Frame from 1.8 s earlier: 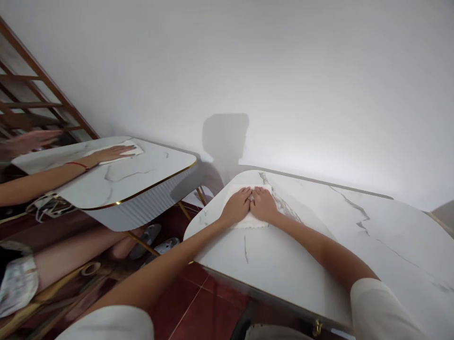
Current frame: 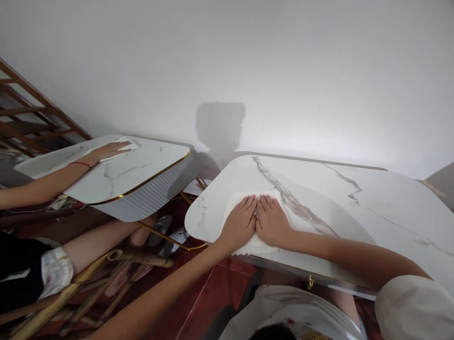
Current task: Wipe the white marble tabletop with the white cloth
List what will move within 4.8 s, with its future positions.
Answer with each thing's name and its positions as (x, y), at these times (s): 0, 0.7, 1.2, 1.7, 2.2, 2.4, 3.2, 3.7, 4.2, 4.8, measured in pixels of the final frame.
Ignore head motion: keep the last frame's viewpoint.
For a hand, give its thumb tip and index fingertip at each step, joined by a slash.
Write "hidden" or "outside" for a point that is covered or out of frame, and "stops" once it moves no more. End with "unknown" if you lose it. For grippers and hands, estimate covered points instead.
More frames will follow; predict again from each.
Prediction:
white cloth: (255, 222) (268, 166) (270, 162) stops
left hand: (253, 214)/(260, 198) (266, 161)/(271, 155) (267, 157)/(272, 153) stops
right hand: (257, 218)/(257, 199) (269, 161)/(269, 156) (272, 158)/(270, 153) stops

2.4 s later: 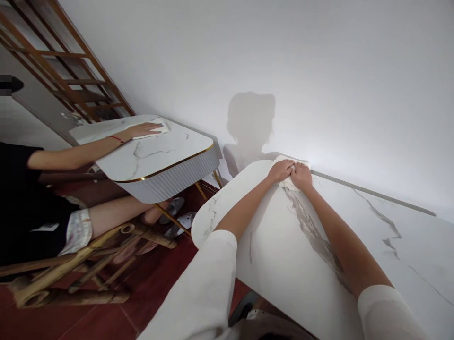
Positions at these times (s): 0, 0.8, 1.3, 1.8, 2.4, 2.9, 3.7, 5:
white cloth: (291, 173) (291, 172) (291, 173) (291, 173) (290, 173) (294, 178) (250, 241) (304, 178)
right hand: (294, 169)/(293, 164) (294, 170)/(293, 164) (295, 169)/(294, 163) (294, 169)/(293, 164) (294, 169)/(293, 165) (296, 174)/(295, 168) (254, 238)/(254, 217) (308, 174)/(306, 169)

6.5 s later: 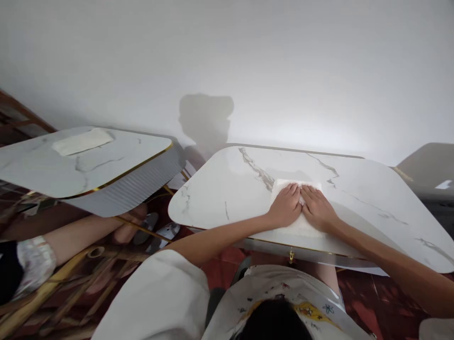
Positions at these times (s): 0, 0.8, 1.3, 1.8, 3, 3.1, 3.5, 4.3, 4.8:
white cloth: (299, 207) (292, 158) (310, 168) (300, 221) (316, 161) (320, 160) (334, 173) (352, 235) (362, 197)
left hand: (299, 202)/(300, 187) (294, 153)/(296, 150) (311, 165)/(314, 158) (302, 217)/(308, 197) (317, 155)/(319, 153) (322, 155)/(324, 154) (339, 165)/(341, 161) (354, 229)/(354, 205) (363, 190)/(368, 179)
right hand: (305, 203)/(299, 189) (297, 154)/(294, 150) (314, 165)/(313, 158) (309, 217)/(306, 198) (318, 157)/(316, 150) (323, 156)/(321, 150) (341, 167)/(339, 160) (358, 231)/(352, 208) (366, 193)/(362, 181)

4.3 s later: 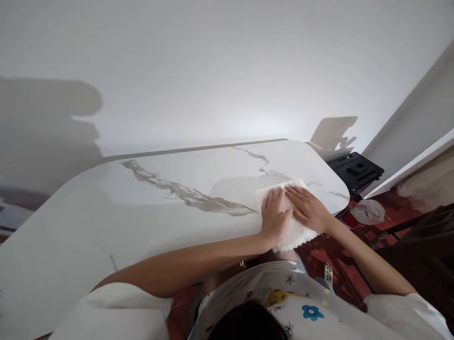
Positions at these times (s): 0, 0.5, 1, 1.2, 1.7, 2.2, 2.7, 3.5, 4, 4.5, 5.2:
white cloth: (287, 214) (290, 176) (273, 152) (280, 147) (304, 153) (320, 183) (298, 171) (159, 168) (7, 246) outside (108, 198)
left hand: (287, 209)/(284, 187) (289, 170)/(291, 159) (273, 145)/(274, 140) (281, 142)/(281, 138) (306, 148)/(304, 142) (323, 177)/(321, 166) (299, 165)/(302, 158) (153, 158)/(162, 154) outside/(14, 211) outside (94, 186)/(108, 174)
right hand: (290, 209)/(282, 190) (292, 171)/(287, 161) (274, 147)/(269, 141) (281, 144)/(276, 138) (306, 150)/(302, 144) (324, 180)/(318, 168) (301, 169)/(298, 159) (153, 166)/(154, 153) outside/(1, 212) outside (97, 194)/(100, 176)

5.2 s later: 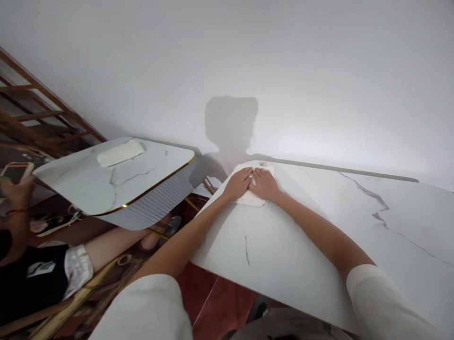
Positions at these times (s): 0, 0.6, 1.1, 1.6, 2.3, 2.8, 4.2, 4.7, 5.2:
white cloth: (252, 186) (272, 173) (257, 204) (241, 255) (277, 194) (282, 174) (302, 178) (269, 220) (286, 257)
left hand: (250, 176)/(256, 169) (270, 165)/(275, 160) (255, 194)/(263, 184) (241, 244)/(249, 221) (278, 187)/(280, 178) (281, 167)/(284, 161) (304, 172)/(308, 172) (268, 211)/(270, 198) (284, 248)/(281, 226)
right hand: (250, 182)/(253, 170) (270, 170)/(274, 160) (253, 200)/(262, 185) (240, 256)/(246, 225) (278, 194)/(280, 178) (281, 172)/(283, 162) (305, 174)/(304, 168) (269, 217)/(269, 200) (286, 254)/(279, 228)

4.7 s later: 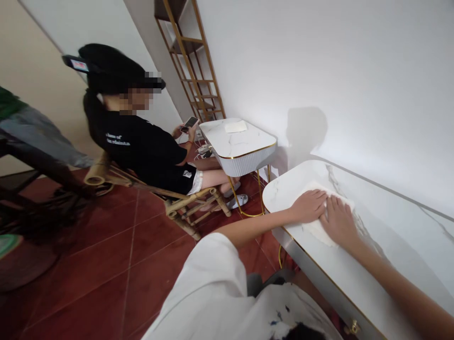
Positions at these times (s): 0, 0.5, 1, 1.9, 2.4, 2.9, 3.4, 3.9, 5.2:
white cloth: (324, 212) (333, 245) (330, 245) (324, 240) (294, 194) (304, 174) (309, 169) (325, 171) (314, 193)
left hand: (328, 203)/(331, 195) (337, 236)/(337, 220) (334, 235)/(336, 221) (327, 230)/(331, 218) (295, 184)/(302, 183) (300, 166)/(306, 165) (302, 158)/(304, 153) (324, 163)/(329, 162) (314, 183)/(319, 179)
right hand: (326, 209)/(329, 196) (334, 243)/(334, 221) (333, 242)/(334, 223) (326, 236)/(330, 219) (293, 190)/(301, 181) (302, 169)/(308, 164) (308, 165)/(314, 161) (324, 166)/(330, 162) (316, 189)/(318, 180)

